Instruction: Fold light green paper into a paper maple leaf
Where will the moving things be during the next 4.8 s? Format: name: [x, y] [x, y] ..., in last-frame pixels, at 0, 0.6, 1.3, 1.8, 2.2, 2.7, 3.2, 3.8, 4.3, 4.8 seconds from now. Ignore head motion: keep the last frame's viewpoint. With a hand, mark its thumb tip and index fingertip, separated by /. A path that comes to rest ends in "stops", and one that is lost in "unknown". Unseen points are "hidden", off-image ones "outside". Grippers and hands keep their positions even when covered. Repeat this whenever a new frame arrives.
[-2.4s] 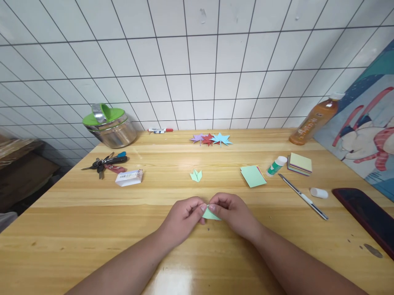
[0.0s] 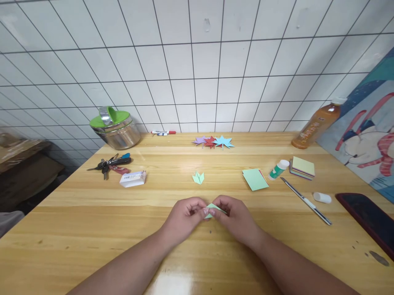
light green folded paper: [212, 211] [214, 216] [208, 202] [210, 203] [208, 204] [208, 209] [198, 190] [199, 200] [205, 197] [207, 197]
left hand: [211, 209]/[209, 216] [213, 216]/[208, 217] [208, 205]/[205, 209] [210, 205]/[207, 211] [208, 204]/[205, 211] [210, 207]/[206, 212] [200, 188]/[198, 191] [199, 200]/[196, 206] [202, 201]/[205, 208] [206, 207]/[210, 216]
right hand: [211, 209]/[212, 212] [213, 212]/[215, 217] [213, 194]/[214, 200] [214, 194]/[215, 199] [209, 199]/[210, 200] [213, 201]/[212, 202] [216, 202]/[208, 189] [207, 215]/[195, 211] [211, 208]/[204, 208] [209, 205]/[211, 205]

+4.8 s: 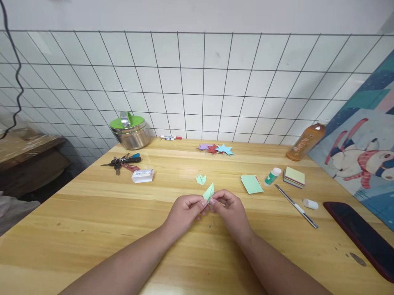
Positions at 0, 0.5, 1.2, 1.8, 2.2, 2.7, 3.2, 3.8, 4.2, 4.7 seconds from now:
left hand: [208, 201]/[211, 211] [207, 203]/[208, 213] [206, 202]/[206, 211] [208, 205]/[206, 213] [206, 202]/[204, 208] [207, 204]/[206, 208] [205, 196]/[202, 202] stops
right hand: [210, 200]/[212, 201] [210, 200]/[213, 203] [209, 201]/[213, 206] [210, 200]/[216, 206] [206, 204]/[210, 206] [206, 206]/[213, 210] [206, 204]/[206, 207] [209, 203]/[210, 208] [210, 200]/[212, 206] [207, 206]/[208, 210]

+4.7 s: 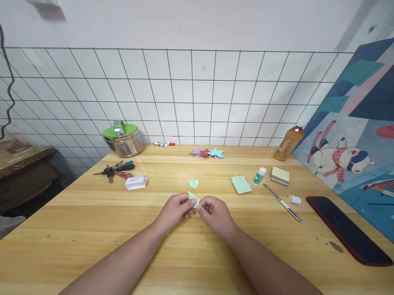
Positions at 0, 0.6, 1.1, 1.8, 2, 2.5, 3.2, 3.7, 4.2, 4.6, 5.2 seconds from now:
light green folded paper: [194, 199] [199, 208] [203, 212] [200, 202] [199, 203] [199, 202] [195, 197] stops
left hand: [198, 199]/[196, 206] [202, 210]/[197, 217] [202, 211]/[199, 222] [200, 205]/[199, 215] [198, 204]/[198, 213] [200, 205]/[200, 207] [196, 198]/[195, 201] [199, 202]/[199, 202] [200, 205]/[200, 201] stops
right hand: [199, 207]/[200, 211] [200, 204]/[202, 207] [201, 201]/[204, 204] [199, 210]/[197, 204] [202, 206]/[198, 201] [205, 205]/[198, 200] [206, 208]/[197, 202] [203, 203]/[200, 204] [202, 205]/[203, 188] [203, 203]/[201, 201] [202, 204]/[201, 199]

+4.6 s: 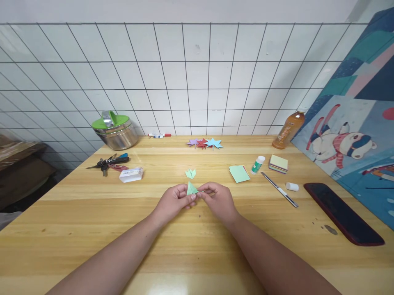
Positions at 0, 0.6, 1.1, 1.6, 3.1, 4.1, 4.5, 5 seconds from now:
light green folded paper: [191, 189] [193, 189] [192, 191] [191, 190] [194, 188] [196, 188] [196, 190] [201, 185]
left hand: [198, 197]/[197, 194] [198, 196]/[198, 194] [199, 197]/[199, 194] [197, 194]/[196, 182] [199, 196]/[192, 176] [198, 196]/[197, 201] [200, 197]/[198, 200] [200, 196]/[202, 192]
right hand: [200, 193]/[198, 191] [199, 194]/[198, 189] [202, 195]/[197, 194] [199, 196]/[193, 193] [198, 188]/[199, 194] [198, 188]/[199, 190] [199, 187]/[203, 193] [206, 181]/[209, 186]

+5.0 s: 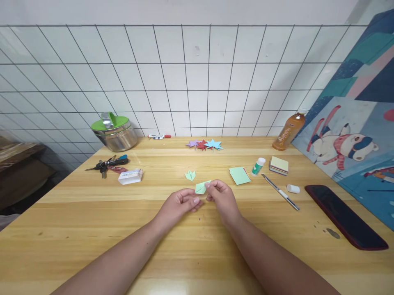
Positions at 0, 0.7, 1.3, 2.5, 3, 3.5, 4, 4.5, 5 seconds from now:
light green folded paper: [201, 188] [197, 192] [196, 202] [193, 203] [192, 203] [195, 201] [197, 198] [197, 198] [194, 203]
left hand: [200, 198]/[202, 195] [200, 197]/[202, 201] [196, 195]/[196, 198] [195, 196]/[195, 201] [194, 194]/[196, 198] [196, 197]/[194, 203] [198, 201]/[196, 209] [197, 201]/[196, 205] [193, 196]/[192, 203]
right hand: [206, 183]/[209, 189] [203, 186]/[204, 191] [200, 198]/[200, 200] [198, 199]/[197, 204] [198, 198]/[198, 202] [199, 194]/[198, 198] [201, 192]/[199, 193] [201, 193]/[200, 196] [199, 195]/[198, 198]

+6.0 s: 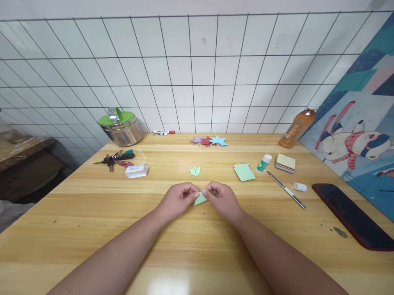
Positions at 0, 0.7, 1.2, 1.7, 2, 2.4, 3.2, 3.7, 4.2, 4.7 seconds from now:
left hand: [200, 194]/[199, 196] [199, 192]/[199, 196] [200, 193]/[201, 196] [202, 193]/[201, 197] [200, 189]/[198, 195] [199, 191]/[201, 193] [200, 191]/[198, 192] [200, 189]/[197, 191] [200, 190]/[199, 186] [196, 187]/[195, 185]
right hand: [204, 191]/[204, 195] [204, 191]/[202, 195] [204, 192]/[200, 190] [206, 192]/[201, 187] [205, 191]/[204, 189] [207, 189]/[203, 184] [206, 192]/[195, 185] [206, 192]/[205, 194] [206, 190]/[204, 189] [209, 193]/[200, 191]

